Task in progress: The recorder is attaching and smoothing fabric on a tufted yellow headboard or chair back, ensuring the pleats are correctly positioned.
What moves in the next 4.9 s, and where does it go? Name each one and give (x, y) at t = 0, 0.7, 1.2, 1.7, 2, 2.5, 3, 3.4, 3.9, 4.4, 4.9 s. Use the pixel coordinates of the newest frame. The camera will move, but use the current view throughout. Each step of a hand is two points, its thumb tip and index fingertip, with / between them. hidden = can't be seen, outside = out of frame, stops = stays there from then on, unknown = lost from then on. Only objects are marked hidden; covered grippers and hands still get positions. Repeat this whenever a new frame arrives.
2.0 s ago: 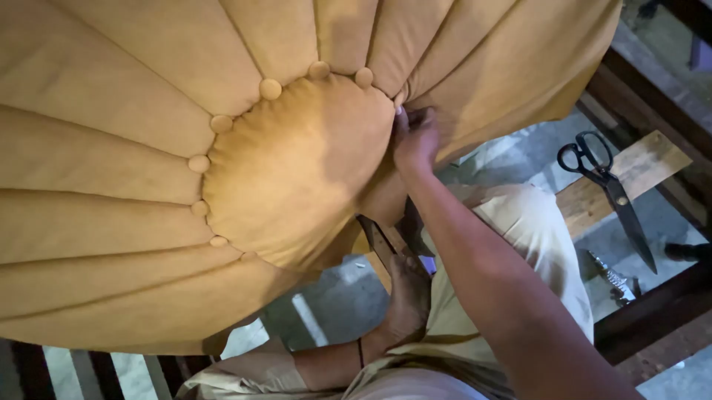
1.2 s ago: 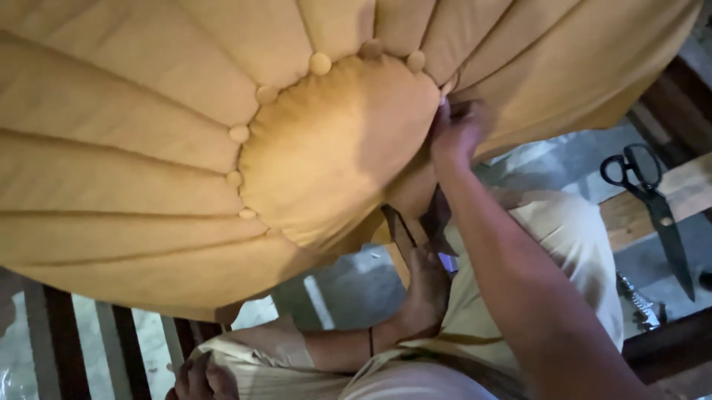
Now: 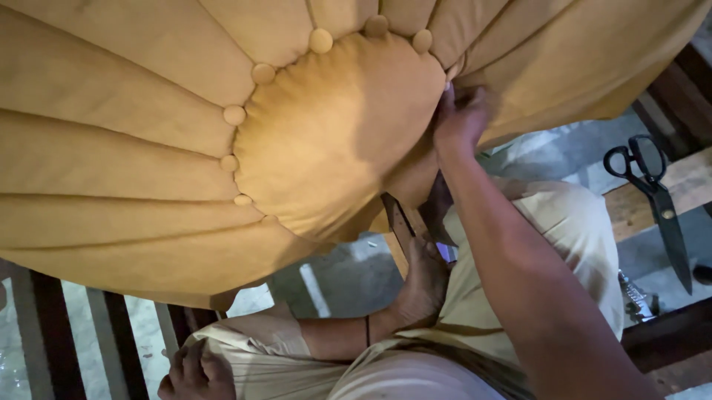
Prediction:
yellow upholstery fabric: (337, 133) (341, 138) (342, 145) (344, 146) (343, 146) (343, 143) (343, 143) (342, 143) (339, 139) (341, 139) (345, 135)
left hand: (205, 355)/(198, 346) (217, 355)/(211, 349) (427, 245)/(449, 245) (423, 241)/(443, 249) (426, 242)/(444, 252) (428, 242)/(442, 253) (421, 242)/(444, 250) (424, 239)/(444, 247) (421, 240)/(441, 246) (421, 234)/(452, 237) (421, 231)/(441, 236)
right hand: (448, 83)/(458, 95) (448, 87)/(459, 97) (453, 93)/(472, 100) (457, 92)/(468, 105) (456, 91)/(465, 107) (454, 89)/(463, 103) (454, 88)/(464, 104) (453, 88)/(461, 105) stops

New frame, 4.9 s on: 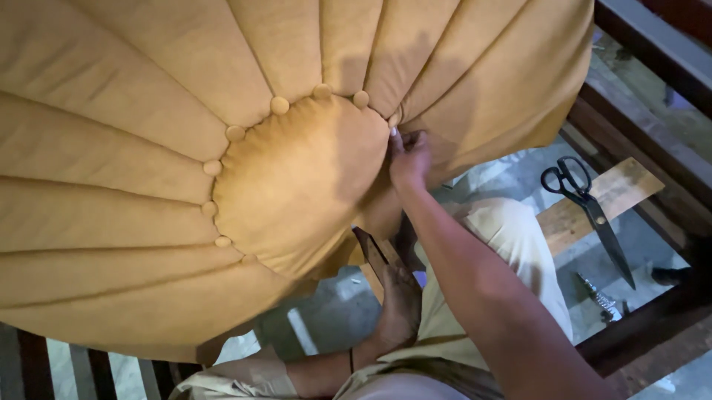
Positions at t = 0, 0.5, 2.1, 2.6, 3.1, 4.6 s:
right hand: (393, 129)/(403, 141) (394, 136)/(402, 142) (391, 113)/(392, 129) (382, 116)/(389, 134) stops

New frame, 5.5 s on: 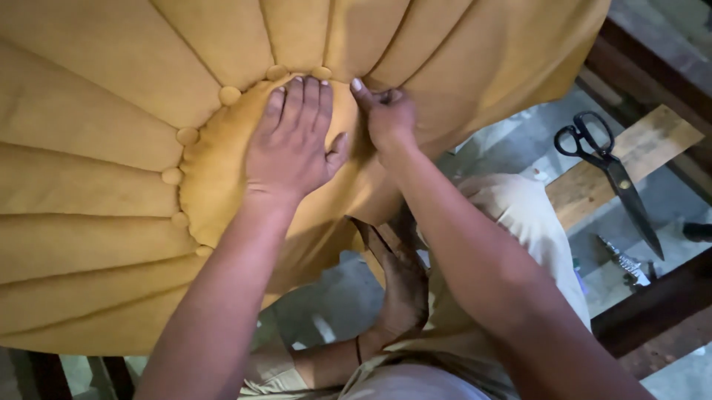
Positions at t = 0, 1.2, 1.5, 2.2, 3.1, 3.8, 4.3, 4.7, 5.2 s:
left hand: (342, 132)/(320, 81) (342, 136)/(322, 83) (334, 146)/(310, 91) (314, 154)/(292, 97) (315, 154)/(294, 97) stops
right hand: (355, 81)/(370, 99) (353, 81)/(370, 101) (352, 83)/(369, 101) (347, 78)/(362, 97) (347, 80)/(363, 100) (348, 81)/(363, 98) (348, 81)/(362, 98) (349, 81)/(362, 99) (371, 102)/(372, 128)

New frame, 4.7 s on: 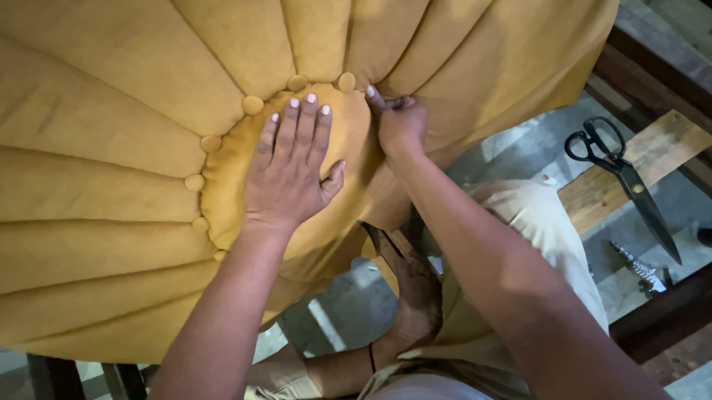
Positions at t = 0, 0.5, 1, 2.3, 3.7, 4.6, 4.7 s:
yellow upholstery fabric: (293, 181) (296, 181) (298, 180) (286, 190) (282, 191) (275, 196) (274, 196)
left hand: (338, 161)/(321, 106) (338, 161)/(321, 108) (337, 161)/(320, 107) (328, 164)/(310, 111) (326, 166)/(306, 113) (328, 177)/(304, 116) (326, 178)/(302, 117)
right hand: (367, 90)/(380, 107) (388, 109)/(387, 135) (393, 116)/(392, 135) (355, 114)/(361, 135) (355, 112)/(367, 137) (299, 96)/(302, 83) (292, 92)/(284, 82)

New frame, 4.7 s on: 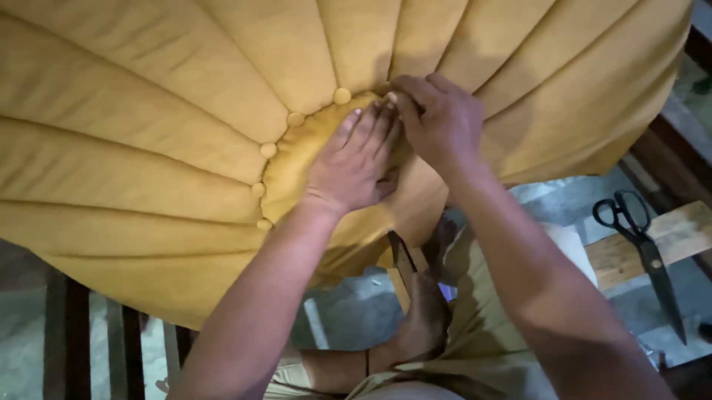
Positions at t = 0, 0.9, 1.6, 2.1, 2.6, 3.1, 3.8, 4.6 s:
left hand: (394, 175)/(395, 116) (394, 176)/(390, 121) (389, 173)/(393, 114) (389, 169)/(389, 109) (394, 163)/(393, 108) stops
right hand: (398, 92)/(396, 81) (391, 95)/(387, 81) (413, 97)/(436, 105) (398, 83)/(432, 99) (439, 84)/(436, 102) (430, 135)/(424, 103) (438, 142)/(442, 111) (422, 165)/(431, 111)

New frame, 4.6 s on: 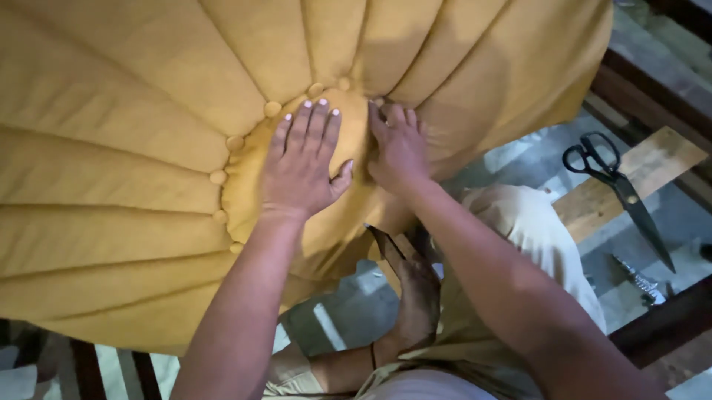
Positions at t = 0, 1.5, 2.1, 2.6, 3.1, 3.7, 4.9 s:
right hand: (377, 159)/(372, 104) (360, 168)/(372, 105) (363, 171)/(378, 112) (355, 172)/(386, 119) (373, 166)/(380, 106) (368, 166)/(367, 106) (361, 165)/(363, 107)

